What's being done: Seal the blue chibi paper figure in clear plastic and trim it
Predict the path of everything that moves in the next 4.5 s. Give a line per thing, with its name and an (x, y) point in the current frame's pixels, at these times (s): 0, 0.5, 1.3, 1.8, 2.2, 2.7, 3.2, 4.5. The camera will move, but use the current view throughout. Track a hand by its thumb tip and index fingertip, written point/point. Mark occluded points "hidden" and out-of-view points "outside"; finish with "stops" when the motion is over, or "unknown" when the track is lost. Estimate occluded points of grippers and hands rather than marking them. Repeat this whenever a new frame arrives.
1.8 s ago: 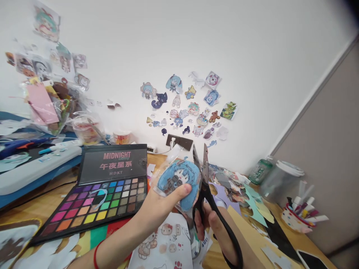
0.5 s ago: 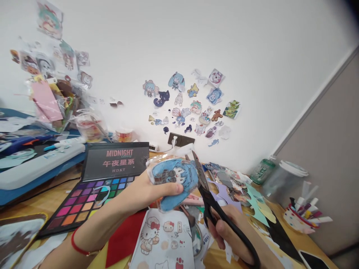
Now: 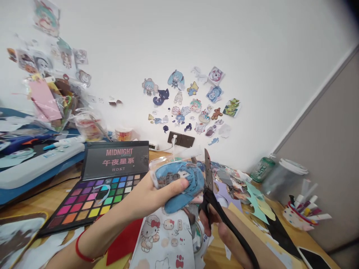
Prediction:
blue chibi paper figure in clear plastic: (178, 182) (178, 178) (181, 180) (185, 185) (183, 183) (179, 185) (171, 186) (173, 170)
black-handled scissors: (206, 191) (206, 190) (208, 190) (214, 192) (211, 192) (209, 193) hidden (203, 191)
left hand: (191, 180)/(192, 175) (188, 171)/(186, 167) (190, 173)/(190, 174) (195, 182)/(194, 184) (193, 177)/(193, 181) (191, 185)/(191, 179) (183, 190)/(186, 189) (183, 170)/(181, 181)

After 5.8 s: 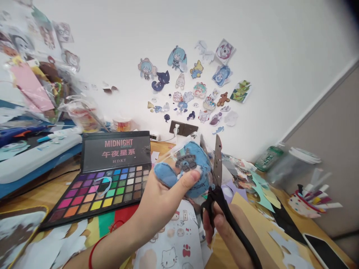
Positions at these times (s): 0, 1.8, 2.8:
left hand: (199, 168)/(199, 174) (201, 174)/(198, 180) (205, 178)/(201, 178)

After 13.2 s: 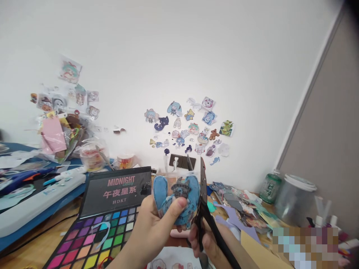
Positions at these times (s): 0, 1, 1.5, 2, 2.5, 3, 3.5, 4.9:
blue chibi paper figure in clear plastic: (177, 197) (182, 204) (177, 200) (176, 186) (173, 192) (169, 189) (168, 194) (164, 198)
left hand: (185, 196)/(184, 212) (192, 202)/(191, 219) (184, 200)/(182, 217) (180, 186)/(183, 205) (185, 193)/(183, 216) (181, 191)/(177, 216) (180, 201)/(171, 209) (175, 205)/(165, 211)
right hand: (199, 232)/(188, 239) (208, 238)/(188, 238) (199, 231)/(190, 247) (196, 224)/(186, 249) (199, 234)/(189, 244) (197, 230)/(183, 235) (202, 241)/(189, 235) unknown

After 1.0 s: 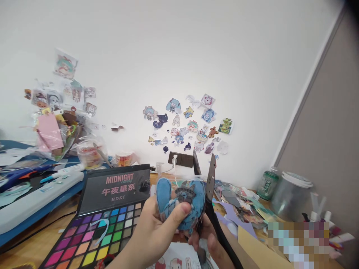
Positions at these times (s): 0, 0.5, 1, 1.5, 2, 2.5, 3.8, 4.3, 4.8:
blue chibi paper figure in clear plastic: (181, 200) (176, 197) (175, 182) (172, 189) (168, 186) (167, 191) (163, 195) (165, 200) (169, 181)
black-handled scissors: (208, 203) (204, 203) (200, 197) (200, 201) (200, 202) (199, 205) hidden (200, 216) (197, 204)
left hand: (191, 199)/(190, 215) (183, 197)/(180, 213) (178, 183)/(182, 201) (184, 190)/(182, 213) (180, 188)/(176, 212) (179, 198)/(170, 206) (173, 202)/(164, 208) (177, 210)/(167, 218) (180, 184)/(168, 206)
right hand: (207, 234)/(187, 234) (198, 227)/(189, 243) (195, 220)/(184, 245) (198, 230)/(188, 240) (196, 226)/(182, 231) (201, 237)/(188, 231) unknown

